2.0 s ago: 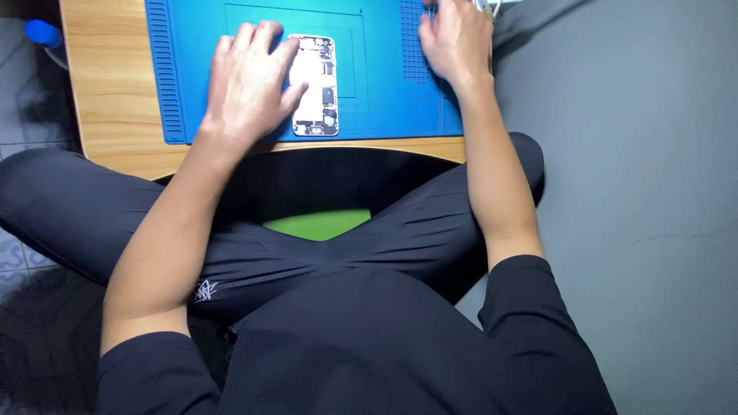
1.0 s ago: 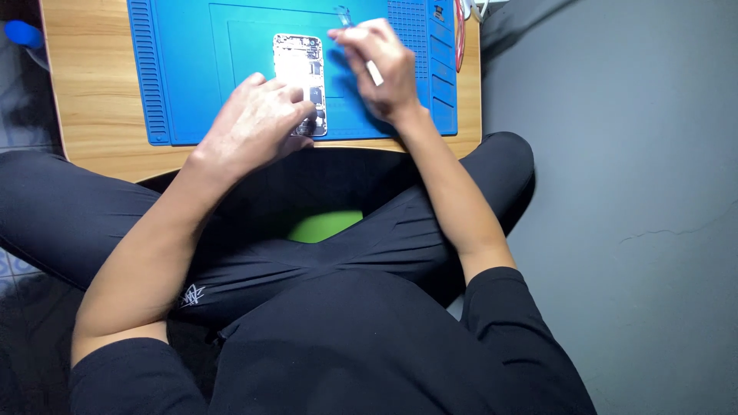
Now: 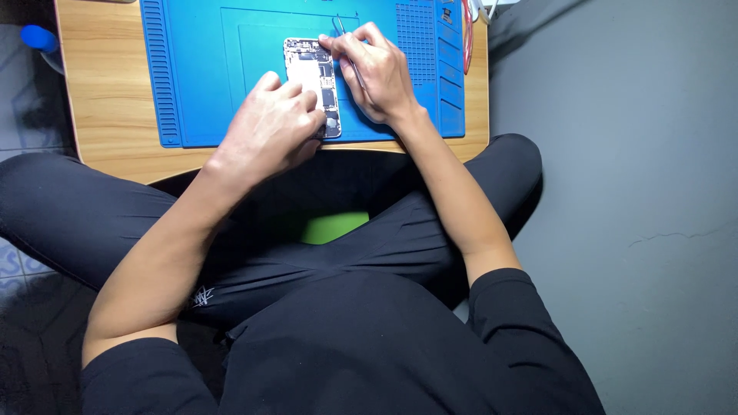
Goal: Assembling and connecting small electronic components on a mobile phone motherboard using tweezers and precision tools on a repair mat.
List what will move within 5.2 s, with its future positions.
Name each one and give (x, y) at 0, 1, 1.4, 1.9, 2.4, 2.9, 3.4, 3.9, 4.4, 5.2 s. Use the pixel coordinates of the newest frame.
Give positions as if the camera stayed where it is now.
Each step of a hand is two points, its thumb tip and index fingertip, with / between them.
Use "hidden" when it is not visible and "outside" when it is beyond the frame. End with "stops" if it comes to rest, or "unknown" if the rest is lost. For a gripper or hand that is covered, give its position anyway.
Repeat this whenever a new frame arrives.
opened phone chassis: (312, 86) (301, 61) (285, 38) (283, 37) (289, 38) (294, 49) (294, 50) (291, 52) (287, 51) (298, 43)
curved metal tweezers: (354, 63) (343, 61) (339, 62) (349, 57) (375, 51) (373, 53) (370, 56) (373, 55) (372, 58) (345, 59)
left hand: (320, 138)/(309, 121) (292, 75)/(298, 70) (329, 75)/(251, 3) (319, 54)/(276, 24) (314, 60)/(287, 35) (312, 73)/(288, 55) (313, 72)/(294, 52) (294, 56)/(278, 56) (290, 68)/(273, 52) (291, 61)/(282, 45)
right hand: (342, 55)/(326, 40) (330, 64)/(329, 62) (329, 78)/(317, 63) (350, 55)/(337, 44) (358, 48)/(359, 57) (354, 55)/(354, 56) (350, 55)/(352, 58) (353, 54)/(353, 56) (348, 59)/(348, 62) (329, 59)/(325, 58)

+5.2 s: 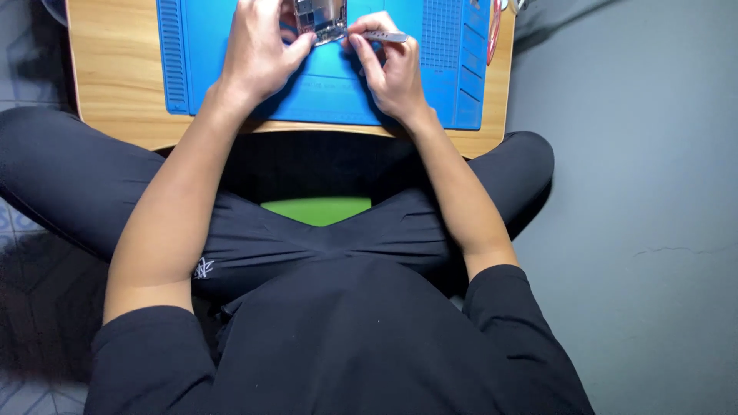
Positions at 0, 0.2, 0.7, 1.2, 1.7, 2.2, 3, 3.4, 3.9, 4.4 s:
opened phone chassis: (321, 14) (321, 12) (321, 15) (319, 15) (294, 6) outside outside outside outside outside
curved metal tweezers: (371, 36) (365, 39) (360, 44) (359, 44) (410, 12) outside outside outside (392, 67) (392, 62)
left hand: (312, 32)/(304, 14) (314, 33)/(306, 14) (315, 32)/(308, 11) (315, 34)/(307, 14) (286, 24)/(279, 20) (284, 23)/outside (287, 24)/outside (288, 22)/outside (305, 27)/outside (309, 28)/outside
right hand: (354, 35)/(350, 33) (347, 39)/(343, 38) (343, 44)/(340, 40) (343, 44)/(340, 39) (397, 5)/(390, 7) outside outside outside (375, 62)/(374, 61) (377, 58)/(375, 55)

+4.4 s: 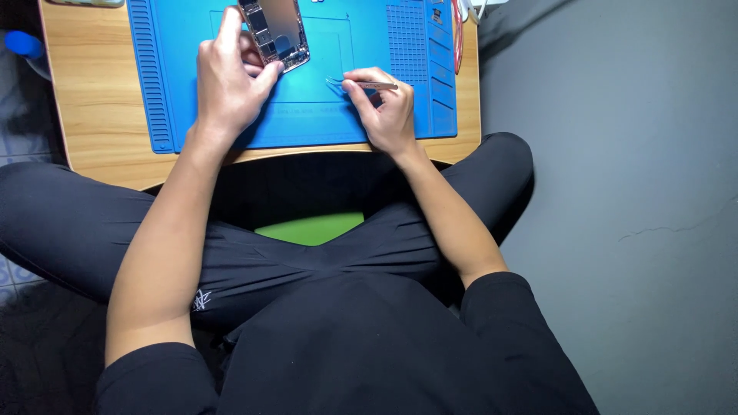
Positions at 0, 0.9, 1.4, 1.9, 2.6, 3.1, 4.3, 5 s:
opened phone chassis: (274, 25) (278, 38) stops
curved metal tweezers: (362, 84) (344, 91) (342, 91) (342, 88) (366, 79) (357, 94) (356, 94) (362, 94)
left hand: (281, 61)/(253, 33) (281, 59)/(256, 46) (282, 59)/(260, 49) (282, 60)/(267, 59) (283, 60)/(264, 44) stops
right hand: (347, 82)/(345, 80) (332, 88)/(330, 80) (333, 89)/(330, 82) (334, 86)/(331, 79) (352, 79)/(352, 72) (346, 94)/(343, 89) stops

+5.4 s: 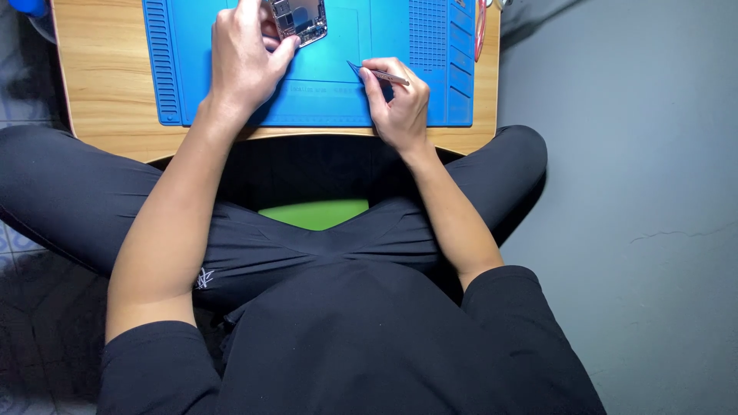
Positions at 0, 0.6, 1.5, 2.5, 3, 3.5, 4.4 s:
curved metal tweezers: (378, 74) (377, 74) (338, 58) (337, 56) (341, 56) (341, 44) (335, 49)
left hand: (299, 33)/(282, 9) (298, 33)/(281, 17) (298, 34)/(278, 29) (299, 33)/(277, 28) (298, 33)/(276, 25) (300, 33)/(279, 30) (299, 33)/(281, 30)
right hand: (364, 70)/(364, 69) (363, 71)/(362, 67) (324, 58)/(321, 52) (323, 57)/(321, 51) (325, 55)/(322, 54) (324, 42)/(325, 44) (318, 47)/(318, 47)

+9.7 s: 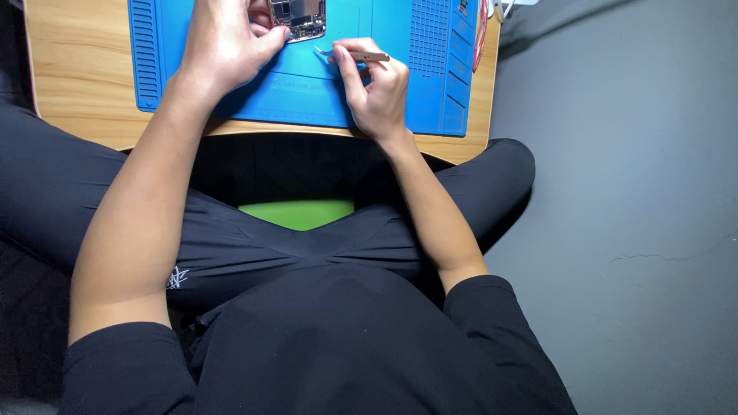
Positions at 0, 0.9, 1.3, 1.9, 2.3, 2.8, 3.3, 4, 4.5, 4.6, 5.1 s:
curved metal tweezers: (353, 55) (388, 45) (403, 50) (367, 65) (365, 71) (364, 73) (363, 72) (367, 65) (363, 54) (359, 50) (344, 42)
left hand: (283, 27)/(278, 18) (289, 29)/(277, 29) (292, 29)/(280, 25) (292, 28)/(286, 16) (294, 28)/(283, 21) (293, 29)/(282, 21) (292, 29)/(281, 25) (292, 30)/(281, 24) (293, 30)/(285, 17) (294, 29)/(287, 15) (296, 31)/(297, 9)
right hand: (340, 51)/(335, 50) (377, 40)/(370, 37) (388, 46)/(385, 38) (351, 63)/(350, 60) (350, 66)/(346, 61) (348, 67)/(345, 62) (347, 68)/(345, 63) (350, 62)/(347, 60) (347, 51)/(343, 52) (342, 49)/(339, 48) (328, 40)/(326, 43)

